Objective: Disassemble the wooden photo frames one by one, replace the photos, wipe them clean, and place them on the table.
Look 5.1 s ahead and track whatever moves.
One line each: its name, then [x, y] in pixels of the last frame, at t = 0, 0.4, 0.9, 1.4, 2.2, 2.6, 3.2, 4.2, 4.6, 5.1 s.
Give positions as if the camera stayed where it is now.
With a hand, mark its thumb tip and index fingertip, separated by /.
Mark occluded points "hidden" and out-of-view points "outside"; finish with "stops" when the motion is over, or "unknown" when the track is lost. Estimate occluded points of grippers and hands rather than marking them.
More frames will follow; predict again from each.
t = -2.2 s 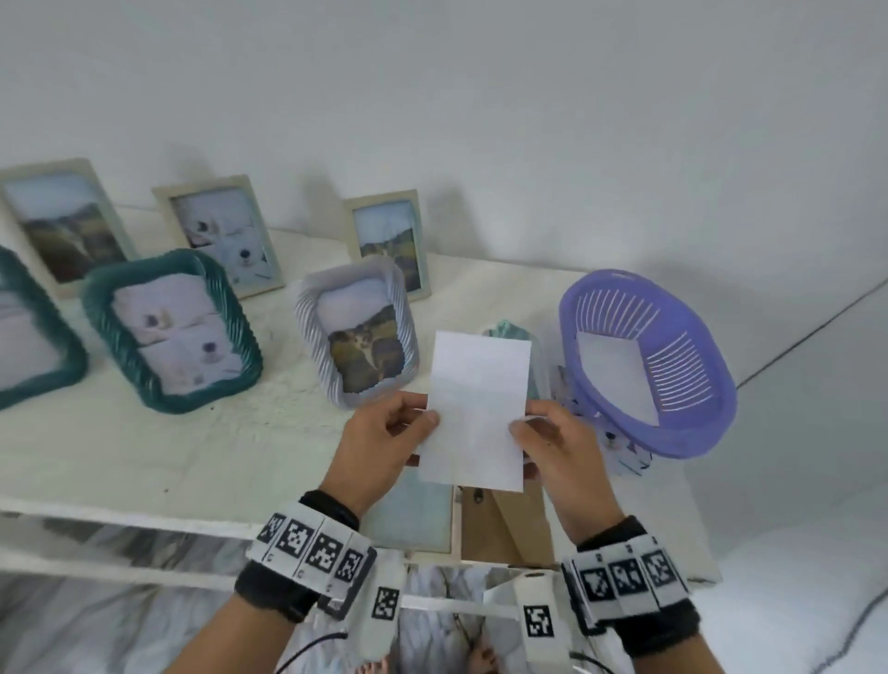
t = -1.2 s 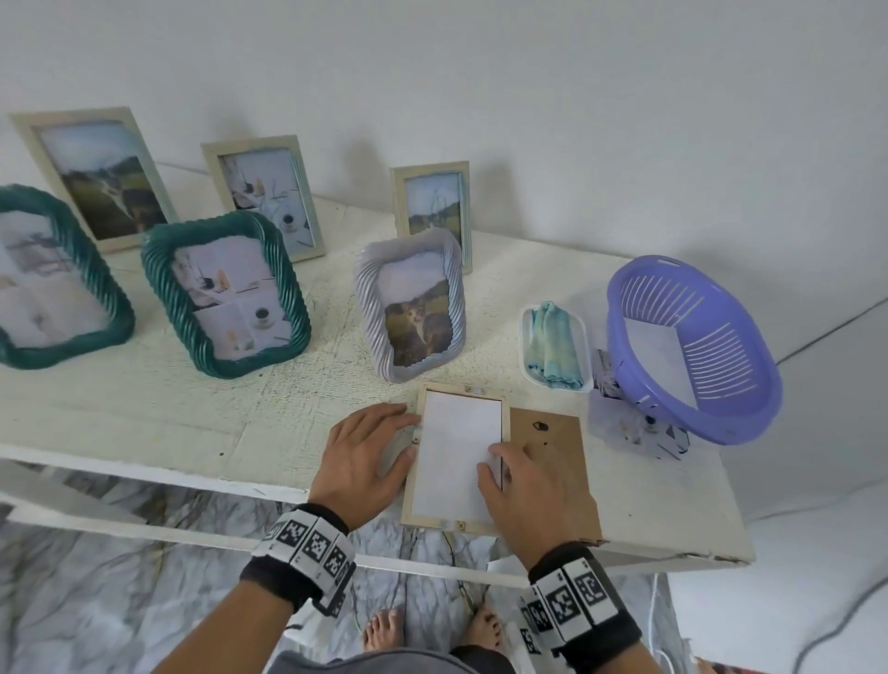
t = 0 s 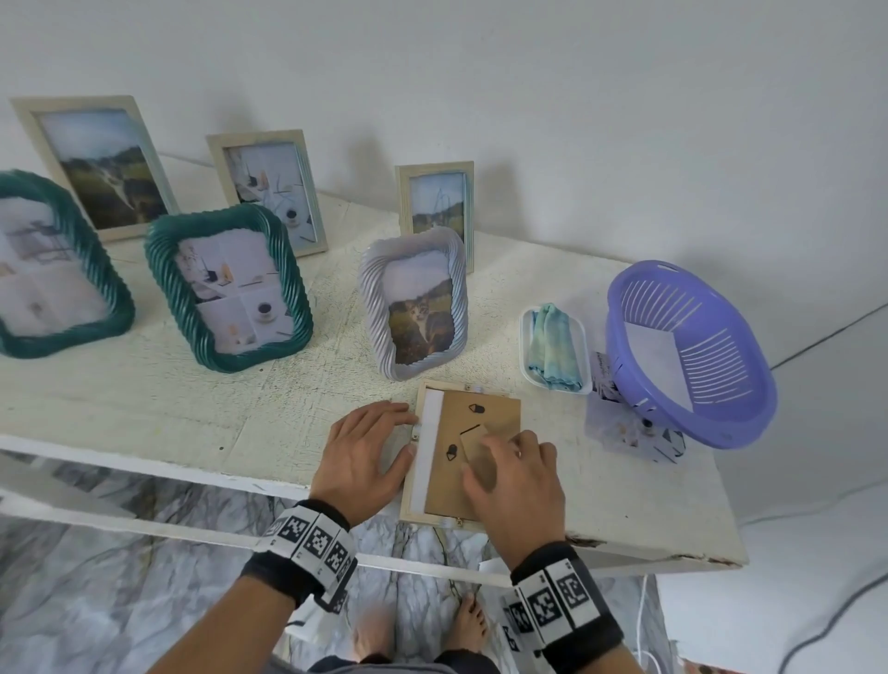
left hand: [411, 448]/[415, 425] [416, 450]/[418, 428] [416, 449]/[418, 427] [416, 449]/[417, 425] [415, 451]/[416, 428] [415, 452]/[422, 432] [415, 448]/[420, 419] [417, 448]/[421, 417] [417, 448]/[419, 417] [421, 420]/[426, 401]
right hand: [464, 459]/[481, 434] [469, 462]/[483, 440] [454, 460]/[465, 439] [517, 461]/[502, 449] [500, 453]/[515, 454] [499, 449]/[515, 452] [492, 406]/[487, 377] [445, 518]/[478, 409] [447, 503]/[475, 420] [462, 458]/[489, 407]

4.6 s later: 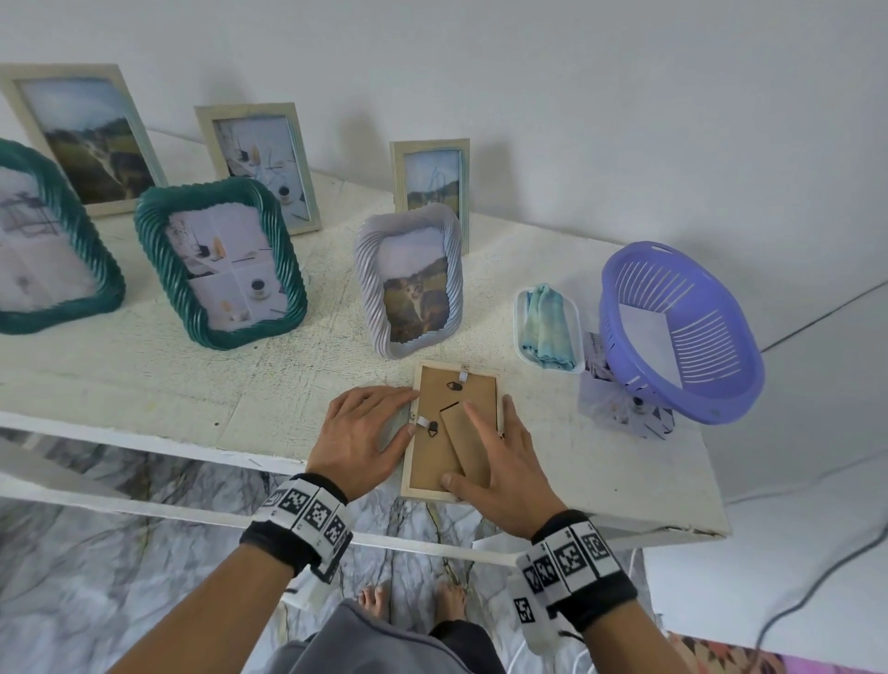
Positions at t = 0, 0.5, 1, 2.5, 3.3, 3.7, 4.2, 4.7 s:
light wooden photo frame: [454, 432] [453, 437] [540, 439] [437, 393] [434, 402] stops
cat photo print: hidden hidden [535, 441] [437, 393] [431, 405] [429, 408] [438, 391] [438, 393]
teal cleaning cloth: [547, 327] [547, 327] [547, 327] [537, 308] [424, 393] [432, 383] [414, 421] [426, 408]
left hand: [412, 424]/[414, 395] [416, 395]/[421, 378] [502, 391]/[525, 404] [392, 353]/[388, 315] [394, 354]/[388, 311] [391, 355]/[382, 309] [396, 349]/[393, 304] [398, 351]/[395, 309]
right hand: [442, 477]/[470, 397] [457, 432]/[483, 384] [582, 407]/[573, 387] [543, 304]/[545, 302] [433, 417]/[418, 391] [438, 408]/[430, 382] [435, 440]/[415, 422] [445, 421]/[427, 405]

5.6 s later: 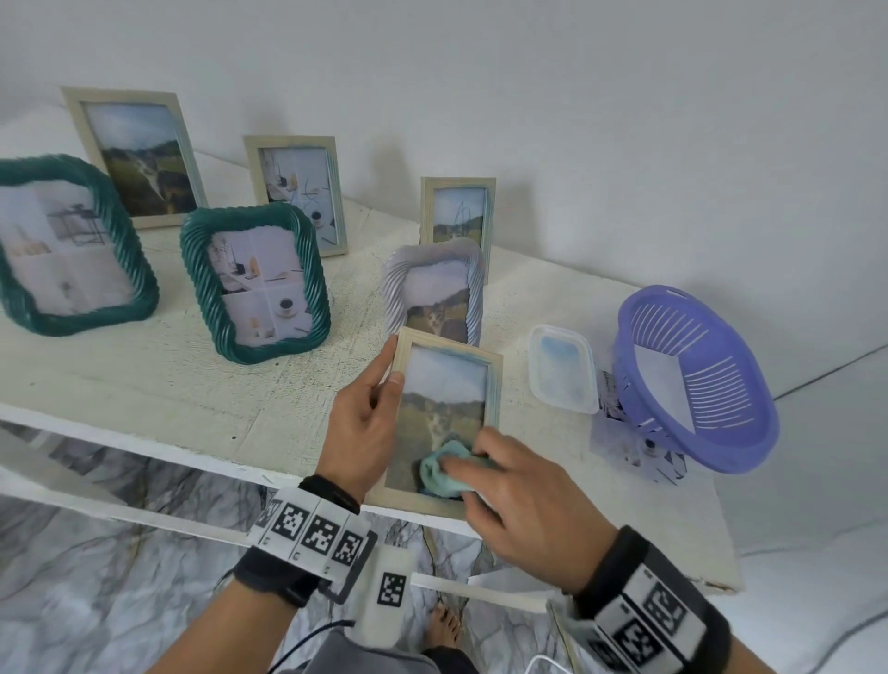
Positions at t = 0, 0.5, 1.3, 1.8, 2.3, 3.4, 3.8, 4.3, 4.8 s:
light wooden photo frame: [438, 424] [444, 429] [469, 449] [459, 443] [463, 425] [533, 368] [544, 372] [592, 383] [575, 367]
cat photo print: [438, 422] [444, 426] [469, 449] [459, 443] [463, 424] [533, 368] [544, 372] [582, 382] [565, 367]
teal cleaning cloth: [447, 468] [457, 468] [478, 400] [483, 413] [488, 467] [582, 341] [621, 348] stops
left hand: [394, 374]/[392, 333] [406, 370]/[402, 332] [428, 394]/[428, 347] [422, 388]/[423, 344] [425, 371]/[422, 330] [480, 329]/[476, 293] [488, 332]/[489, 307] [629, 348]/[557, 333] [622, 333]/[552, 326]
right hand: [468, 490]/[447, 473] [474, 487]/[455, 466] [495, 416]/[486, 395] [499, 432]/[489, 406] [504, 483]/[483, 469] [559, 389]/[565, 346] [586, 387]/[564, 380] [606, 396]/[605, 362] [606, 379]/[603, 366]

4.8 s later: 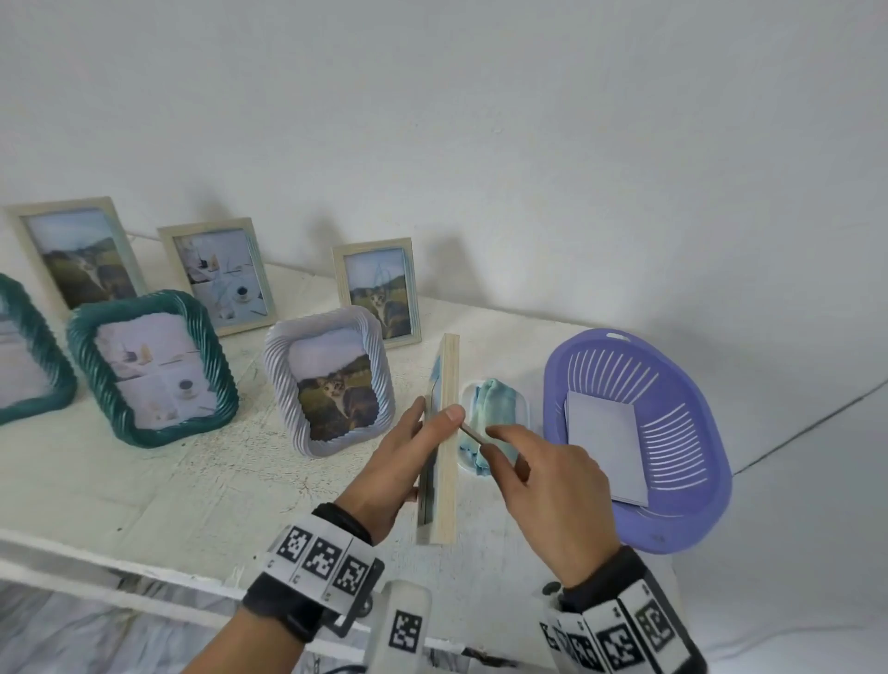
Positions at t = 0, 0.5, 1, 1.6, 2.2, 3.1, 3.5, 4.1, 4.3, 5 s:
light wooden photo frame: [441, 441] [479, 460] [401, 430] outside outside outside outside stops
cat photo print: [430, 441] [479, 460] [400, 427] outside outside outside outside stops
light wooden photo frame: [79, 258] [79, 258] [79, 258] [79, 258] [79, 258] [79, 258] [79, 258] [73, 253] [74, 251] [96, 157]
cat photo print: [79, 258] [79, 258] [79, 258] [79, 258] [79, 258] [79, 258] [78, 257] [77, 254] [78, 253] [99, 158]
left hand: [460, 406]/[441, 390] [397, 360]/[451, 409] [272, 305]/[358, 353] outside outside outside outside [7, 209]/[17, 209] [20, 211]/[22, 223] outside/[35, 90]
right hand: [484, 450]/[484, 434] [539, 403]/[489, 426] [446, 349]/[414, 342] outside outside outside outside [94, 190]/[117, 203] [94, 191]/[99, 202] [137, 97]/[148, 144]

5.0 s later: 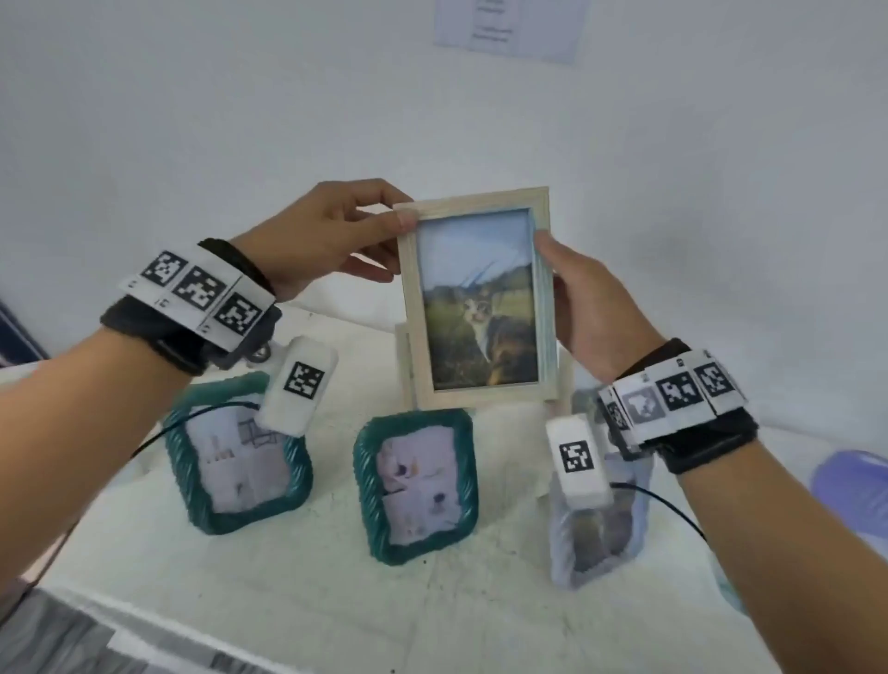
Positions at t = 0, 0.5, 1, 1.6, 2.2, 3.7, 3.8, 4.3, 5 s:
light wooden photo frame: [479, 299] [736, 603] outside outside outside outside stops
cat photo print: [479, 299] [717, 591] outside hidden hidden hidden hidden hidden hidden
left hand: [420, 220]/[420, 232] [683, 485]/[673, 456] outside/[732, 545] [675, 653]/[653, 613] outside outside/[621, 662] outside/[621, 662] outside/[618, 663] outside/[619, 662]
right hand: [533, 245]/[501, 278] [817, 544]/[716, 531] [828, 640]/[747, 587] outside outside [685, 634]/[696, 613] [676, 629]/[694, 611] [695, 613]/[701, 615] outside

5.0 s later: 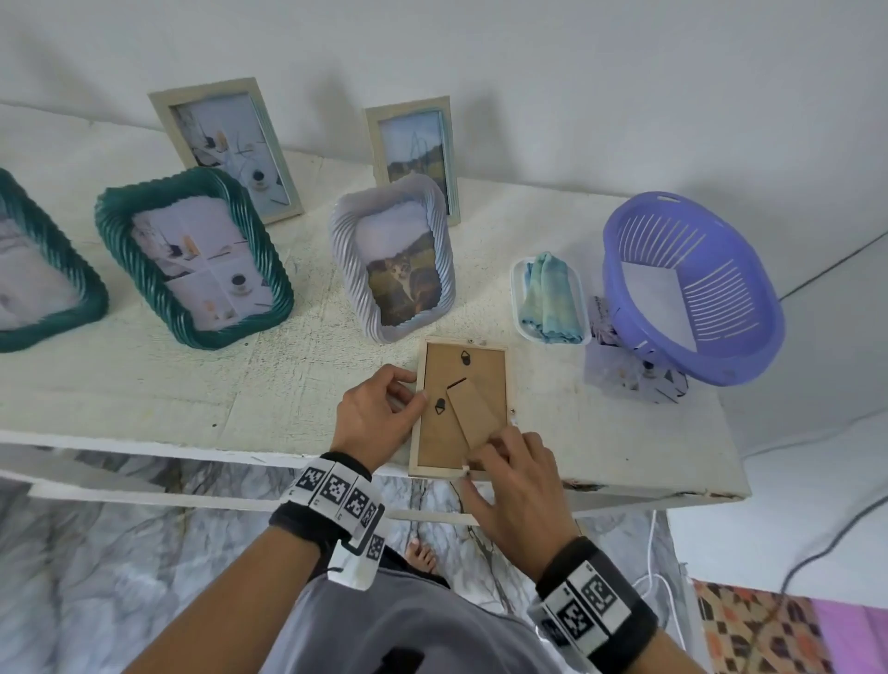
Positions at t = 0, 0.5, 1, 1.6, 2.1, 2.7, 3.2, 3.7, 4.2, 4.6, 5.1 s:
cat photo print: hidden hidden [449, 408] [449, 408] [455, 411] [443, 408] [452, 384] [465, 375] [598, 350] [645, 350] [682, 365]
brown backing board with stand: [462, 407] [462, 409] [494, 397] [545, 422] [552, 420] stops
purple plastic basket: [692, 288] [692, 288] [692, 288] [692, 288] [692, 288] [692, 288] [692, 288] [692, 288] [692, 288] [725, 276] [715, 291]
left hand: [425, 392]/[414, 383] [419, 391]/[414, 384] [416, 392]/[413, 383] [408, 399]/[410, 381] [408, 399]/[411, 383] [409, 400]/[410, 383] [437, 387]/[438, 369] [461, 364]/[471, 369] [553, 345]/[556, 356] [592, 350]/[589, 337] [628, 336]/[616, 331]
right hand: [464, 485]/[473, 473] [465, 451]/[489, 420] [494, 419]/[523, 407] [541, 443]/[570, 428] [433, 451]/[460, 364] [414, 460]/[457, 353] [417, 442]/[468, 337] [491, 393]/[533, 338] [655, 376]/[673, 336] [726, 356]/[722, 333] [706, 380]/[706, 358]

